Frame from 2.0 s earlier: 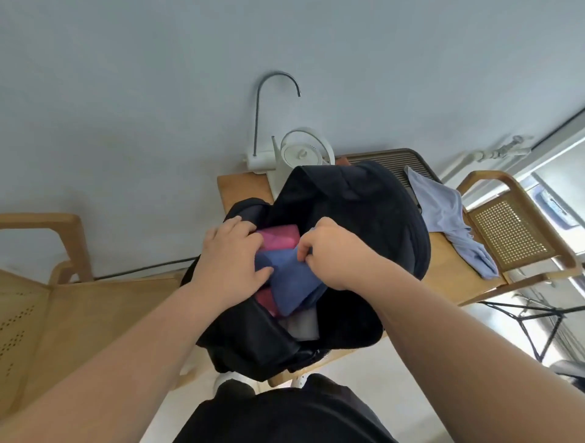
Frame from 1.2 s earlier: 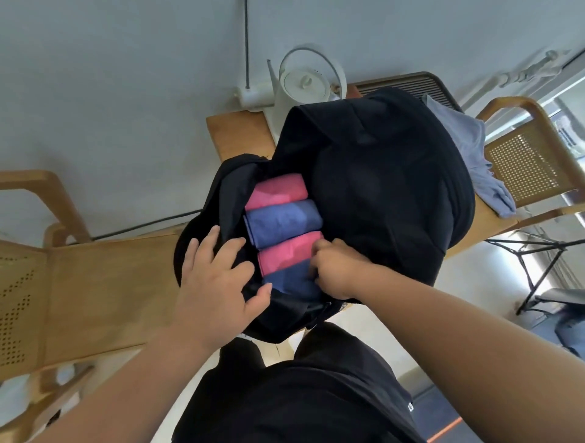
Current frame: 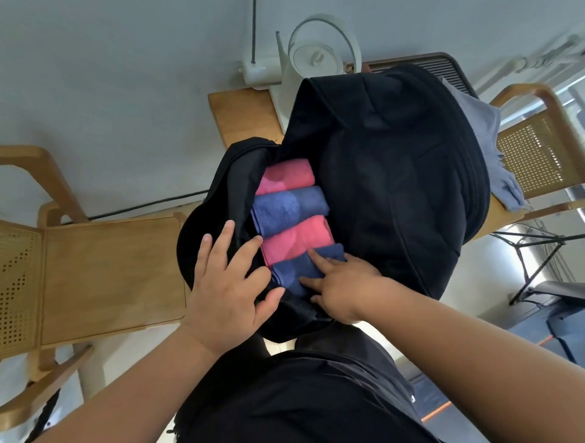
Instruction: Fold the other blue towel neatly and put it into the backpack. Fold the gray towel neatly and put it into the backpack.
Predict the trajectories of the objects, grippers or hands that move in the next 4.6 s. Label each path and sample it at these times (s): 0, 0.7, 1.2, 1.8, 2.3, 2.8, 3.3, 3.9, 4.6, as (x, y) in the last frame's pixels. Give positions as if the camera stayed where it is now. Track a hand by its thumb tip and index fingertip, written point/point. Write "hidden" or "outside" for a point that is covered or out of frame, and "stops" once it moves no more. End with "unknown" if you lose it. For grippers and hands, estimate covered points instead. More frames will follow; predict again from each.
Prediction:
blue towel: (303, 269) (287, 268) (349, 281) hidden hidden hidden hidden hidden hidden
gray towel: (489, 142) (489, 142) (489, 142) (489, 142) (489, 142) (491, 143) (512, 158) (559, 187) (529, 222)
black Adidas backpack: (347, 196) (345, 195) (309, 210) stops
left hand: (275, 281)/(255, 280) (274, 281)/(255, 279) (325, 216)/(311, 199) outside (523, 171)/(505, 155) (482, 182)/(468, 159) (513, 162)/(517, 159) outside (508, 197)/(524, 205)
right hand: (312, 294)/(299, 275) (310, 290)/(270, 275) (365, 207)/(339, 172) outside (551, 186)/(547, 167) (527, 188)/(516, 174) (535, 184)/(518, 166) (540, 181)/(552, 182) (551, 208)/(557, 205)

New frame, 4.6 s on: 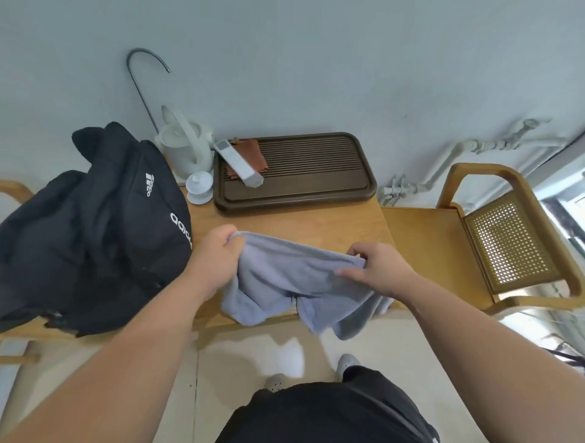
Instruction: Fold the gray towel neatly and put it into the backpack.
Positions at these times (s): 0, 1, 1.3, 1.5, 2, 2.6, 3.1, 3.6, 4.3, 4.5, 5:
gray towel: (300, 279) (321, 281) (329, 275) (324, 270) (318, 258) (300, 262) (301, 260) (296, 258) (304, 260) (304, 260) (300, 246)
left hand: (235, 240)/(230, 247) (241, 258)/(237, 268) (247, 251)/(245, 259) (241, 242)/(239, 250) (265, 232)/(252, 218) (285, 250)/(257, 230) (293, 248)/(274, 226) (351, 282)/(328, 239) (290, 267)/(274, 246) (241, 285)/(223, 278) (227, 309)/(211, 301)
right hand: (337, 269)/(353, 268) (391, 250)/(403, 262) (388, 227)/(386, 232) (375, 218)/(373, 222) (354, 222)/(357, 211) (328, 248)/(338, 223) (342, 236)/(347, 217) (393, 284)/(401, 245) (328, 268)/(320, 241) (288, 266)/(282, 244) (218, 280)/(203, 267)

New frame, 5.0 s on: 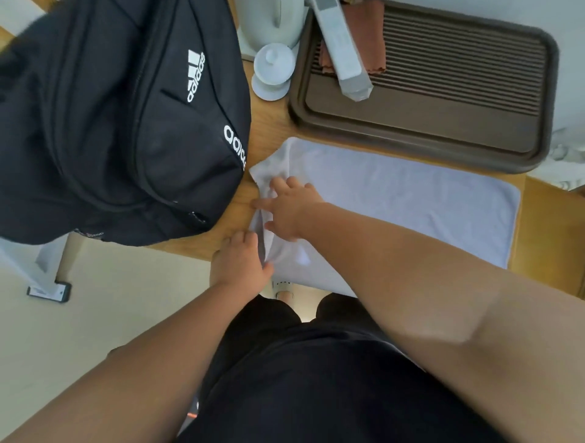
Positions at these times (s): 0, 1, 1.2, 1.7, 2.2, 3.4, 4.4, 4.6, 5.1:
gray towel: (384, 210) (413, 216) (408, 214) (410, 209) (398, 235) (384, 231) (329, 218) (329, 218) (346, 216)
left hand: (270, 259)/(254, 242) (342, 256)/(340, 259) (338, 261)/(340, 263) (336, 275)/(338, 271) (388, 282)/(390, 278) (381, 268)/(361, 200) (355, 289)/(340, 275) (340, 280)/(335, 279) (375, 289)/(379, 285)
right hand: (268, 221)/(253, 196) (348, 194)/(351, 186) (349, 196)/(348, 185) (340, 193)/(342, 185) (407, 205)/(410, 192) (381, 267)/(403, 199) (346, 208)/(351, 173) (355, 203)/(354, 171) (412, 174)/(393, 161)

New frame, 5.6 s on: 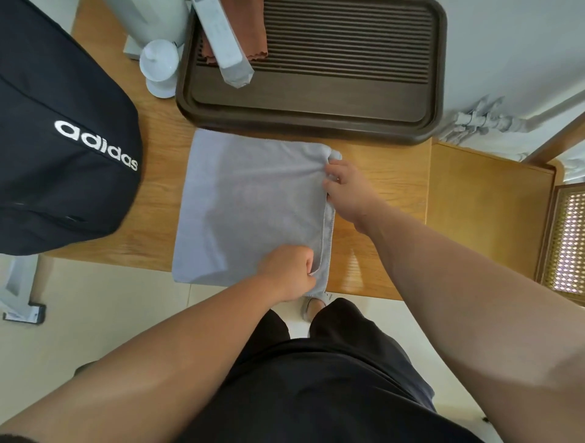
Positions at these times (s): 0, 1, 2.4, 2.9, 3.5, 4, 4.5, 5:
gray towel: (258, 210) (278, 211) (277, 223) (277, 196) (275, 223) (274, 231) (265, 228) (272, 227)
left hand: (307, 275)/(305, 273) (336, 289)/(333, 288) (233, 158)/(236, 158) (217, 131)/(228, 127) (200, 239)/(207, 239) (195, 252)/(202, 258) (253, 226)/(241, 186) (253, 229)/(240, 183)
right hand: (325, 180)/(321, 168) (353, 186)/(356, 173) (330, 165)/(327, 155) (352, 129)/(349, 132) (344, 257)/(334, 253) (337, 277)/(328, 272) (265, 222)/(278, 196) (272, 237)/(303, 196)

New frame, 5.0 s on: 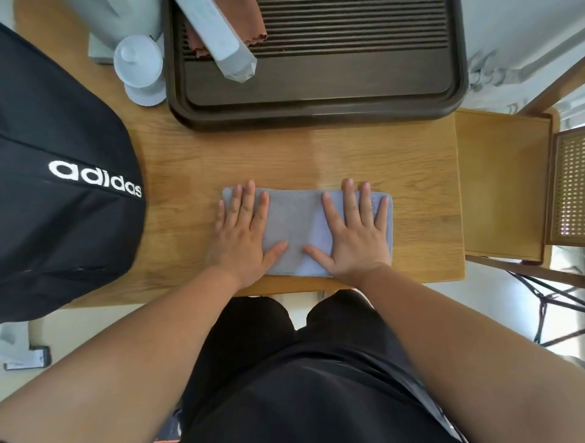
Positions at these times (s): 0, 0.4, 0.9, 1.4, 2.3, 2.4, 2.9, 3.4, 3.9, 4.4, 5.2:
gray towel: (303, 232) (299, 233) (295, 231) (301, 219) (365, 218) (370, 222) (365, 204) (359, 215) (351, 220) (353, 198) (356, 203)
left hand: (285, 239)/(259, 191) (240, 211)/(214, 196) (237, 218)/(229, 216) (246, 209)/(245, 204) (391, 176)/(391, 184) (379, 179)/(386, 184) (381, 218)/(341, 173) (350, 215)/(332, 170) (343, 232)/(317, 182) (332, 190)/(331, 180) (364, 239)/(339, 189)
right hand: (306, 243)/(329, 192) (284, 226)/(317, 180) (278, 232)/(310, 187) (285, 214)/(307, 168) (399, 220)/(401, 170) (396, 221)/(388, 179) (379, 212)/(370, 169) (381, 224)/(389, 227) (367, 220)/(343, 165) (372, 185)/(371, 166) (362, 217)/(364, 184)

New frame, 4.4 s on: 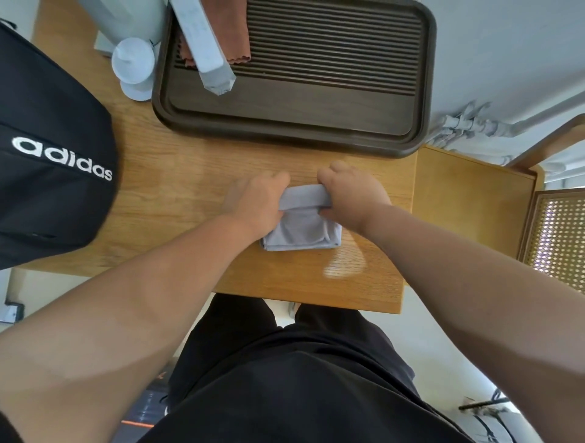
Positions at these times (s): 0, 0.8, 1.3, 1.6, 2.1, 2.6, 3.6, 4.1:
gray towel: (303, 216) (304, 222) (301, 219) (302, 219) (306, 228) (261, 157) hidden outside
black Adidas backpack: (50, 155) (50, 155) (50, 155) (50, 155) (50, 155) (50, 155) (50, 155) (77, 172)
left hand: (284, 205)/(283, 196) (307, 257)/(291, 205) (297, 206)/(281, 171) (298, 211)/(286, 175) (297, 236)/(285, 226) (243, 149)/(200, 84) unknown
right hand: (324, 208)/(324, 190) (302, 235)/(316, 205) (305, 213)/(318, 178) (303, 214)/(314, 177) (320, 235)/(323, 213) (299, 160)/(337, 113) unknown

